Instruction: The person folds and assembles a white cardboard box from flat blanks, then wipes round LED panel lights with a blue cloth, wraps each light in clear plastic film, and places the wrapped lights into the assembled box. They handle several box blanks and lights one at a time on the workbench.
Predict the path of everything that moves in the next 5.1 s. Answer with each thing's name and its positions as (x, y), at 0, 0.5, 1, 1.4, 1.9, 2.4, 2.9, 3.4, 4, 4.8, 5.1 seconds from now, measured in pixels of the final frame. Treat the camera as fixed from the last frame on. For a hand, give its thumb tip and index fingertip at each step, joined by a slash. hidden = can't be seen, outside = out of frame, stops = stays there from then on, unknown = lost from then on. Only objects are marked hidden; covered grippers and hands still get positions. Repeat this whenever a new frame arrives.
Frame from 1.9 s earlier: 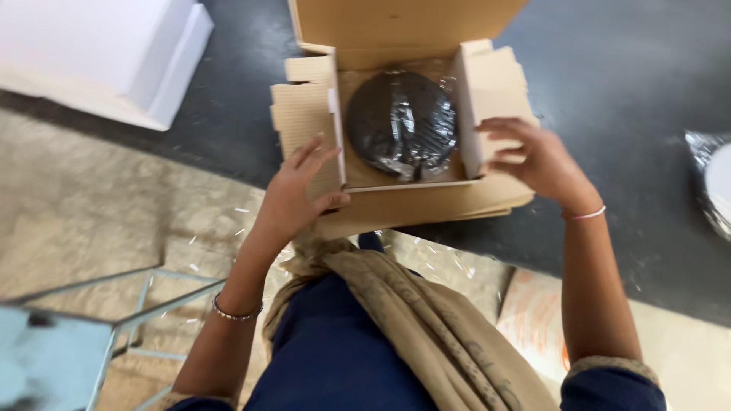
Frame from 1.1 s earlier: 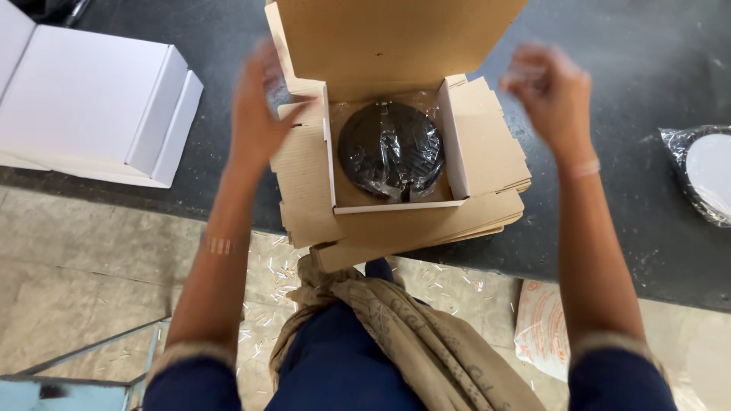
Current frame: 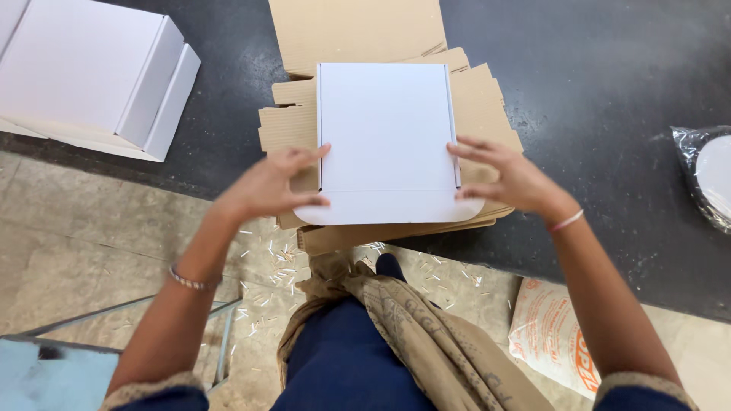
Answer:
white cardboard box: (386, 137) (376, 140) (389, 75) (390, 61) (383, 53) (379, 55) (380, 57) (380, 55) (378, 51) stops
left hand: (326, 205)/(327, 146) (324, 201)/(307, 147) (322, 31)/(295, 12) outside outside outside outside outside outside (472, 66)/(490, 33) (484, 65)/(476, 35)
right hand: (456, 196)/(448, 147) (455, 202)/(456, 145) (509, 38)/(512, 7) outside outside outside outside (504, 14)/outside (502, 27)/outside (517, 20)/outside (510, 31)/outside

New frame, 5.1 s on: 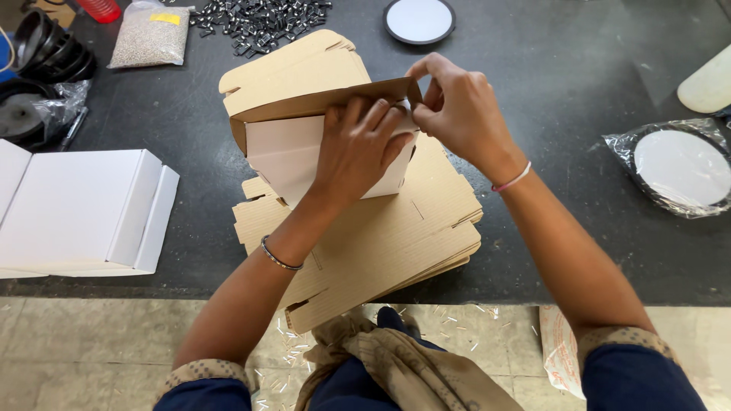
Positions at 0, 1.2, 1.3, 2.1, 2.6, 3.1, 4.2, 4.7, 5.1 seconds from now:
white cardboard box: (322, 143) (330, 149) (330, 150) (327, 154) (323, 156) (326, 155) (328, 149) (333, 156) (330, 156)
left hand: (412, 136)/(398, 116) (424, 156)/(397, 103) (425, 156)/(395, 106) (424, 159)/(397, 105) (422, 161)/(397, 107) (418, 159)/(402, 116) (412, 153)/(401, 100) (412, 159)/(393, 112) (403, 156)/(388, 117)
right hand: (423, 107)/(414, 79) (428, 106)/(415, 87) (425, 104)/(410, 87) (421, 112)/(415, 95) (412, 121)/(414, 92) (421, 116)/(419, 98) (412, 100)/(419, 86) (423, 109)/(431, 97) (428, 110)/(429, 100)

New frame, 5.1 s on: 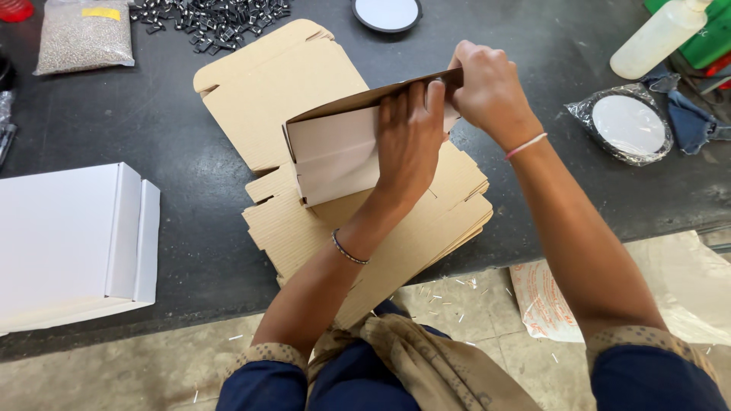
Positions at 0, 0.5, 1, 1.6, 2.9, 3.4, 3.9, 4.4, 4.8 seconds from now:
white cardboard box: (365, 139) (364, 137) (367, 140) (375, 127) (376, 135) (373, 132) (386, 143) (340, 192) (66, 191)
left hand: (444, 129)/(437, 90) (443, 132)/(435, 82) (445, 130)/(440, 94) (293, 121)/(290, 87) (296, 134)/(281, 103) (300, 125)/(284, 97) (344, 164)/(301, 133) (269, 265)/(288, 229) (45, 386)/outside
right hand: (458, 84)/(457, 74) (456, 72)/(457, 67) (453, 85)/(460, 83) (451, 86)/(447, 60) (455, 83)/(440, 66) (451, 80)/(445, 65) (509, 90)/(479, 72) (408, 166)/(389, 169) (144, 178)/(153, 169)

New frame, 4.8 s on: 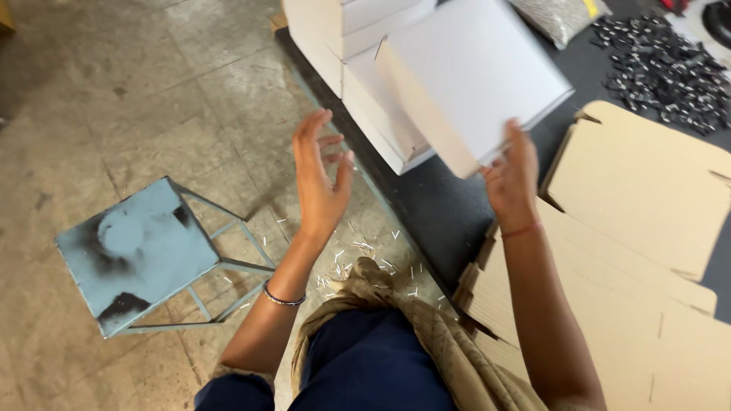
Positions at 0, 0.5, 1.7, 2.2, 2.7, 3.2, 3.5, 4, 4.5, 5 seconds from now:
white cardboard box: (471, 82) (419, 62) (453, 110) stops
cardboard box blank: (623, 285) (623, 285) (560, 297) (586, 343) (596, 342) (613, 358) (603, 346) (598, 346) (592, 333) (584, 325)
stack of flat cardboard blanks: (605, 325) (605, 325) (545, 334) (563, 378) (574, 378) (562, 380) stops
left hand: (349, 154)/(327, 112) (432, 161)/(394, 91) (466, 289)/(459, 254) (499, 297)/(494, 264) (510, 288)/(500, 255) (504, 301)/(510, 303) (508, 323)/(524, 291) (569, 410)/(578, 358) (602, 280)/(570, 265) (585, 308)/(589, 241)
right hand: (513, 126)/(507, 122) (451, 101)/(462, 110) outside outside outside outside outside outside/(586, 397) (704, 406)/(681, 392) (656, 389)/(712, 399)

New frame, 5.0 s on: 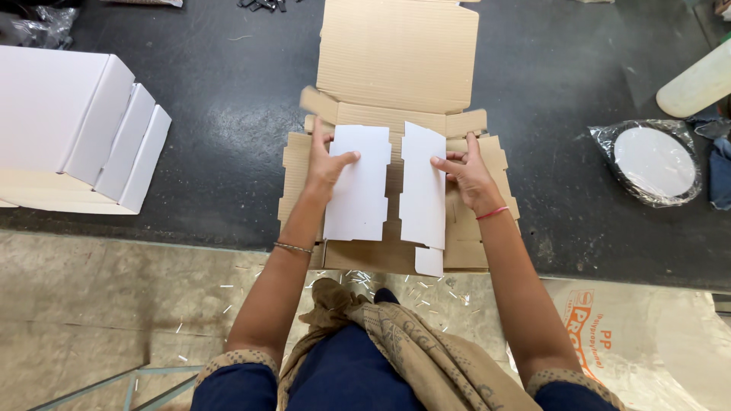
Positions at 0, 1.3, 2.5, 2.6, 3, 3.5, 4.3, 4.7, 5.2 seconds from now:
cardboard box blank: (391, 166) (392, 174) (392, 184) (390, 178) (392, 175) (394, 175) (394, 175) (395, 170) (394, 179)
left hand: (358, 158)/(320, 114) (333, 93)/(350, 112) (310, 239)/(308, 210) (280, 178)/(291, 160) (330, 90)/(344, 102) (319, 112)/(336, 119) (327, 96)/(351, 115) (328, 109)/(334, 124) (338, 149)/(335, 140)
right hand: (432, 161)/(469, 133) (481, 106)/(447, 126) (405, 256)/(396, 248) (405, 251)/(400, 245) (402, 251)/(396, 246) (400, 250)/(397, 248) (400, 250)/(395, 246) (401, 252)/(395, 247) (382, 257)/(350, 229)

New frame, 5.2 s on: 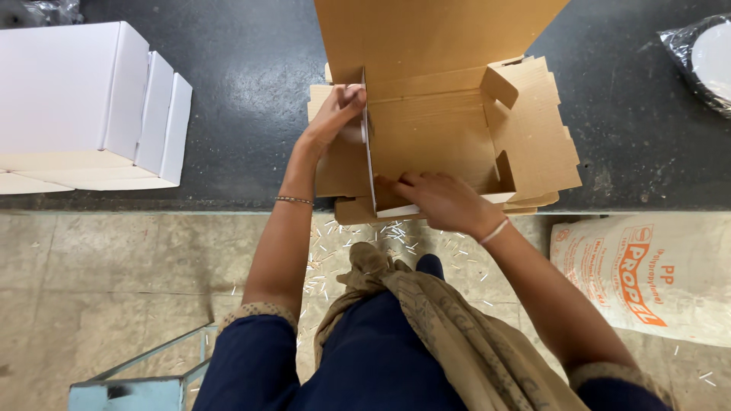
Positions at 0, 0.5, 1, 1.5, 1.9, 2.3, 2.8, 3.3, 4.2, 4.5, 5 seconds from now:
cardboard box blank: (432, 120) (435, 118) (439, 120) (440, 120) (441, 118) (461, 110) (454, 116) (454, 108) (443, 104) (435, 101) (430, 89)
left hand: (368, 94)/(362, 86) (400, 104)/(363, 78) (398, 102)/(363, 77) (399, 102)/(357, 74) (393, 101)/(357, 72) (413, 170)/(422, 132) (413, 165)/(415, 152) (418, 170)/(410, 155) (401, 98)/(397, 79) (485, 173)/(482, 153) (412, 168)/(404, 156)
right hand: (425, 204)/(389, 178) (422, 214)/(412, 199) (422, 183)/(427, 167) (431, 74)/(429, 82) (393, 191)/(403, 156) (437, 190)/(442, 152) (424, 182)/(436, 171) (427, 178)/(441, 179) (568, 116)/(561, 103) (549, 120)/(560, 101) (526, 154)/(512, 123)

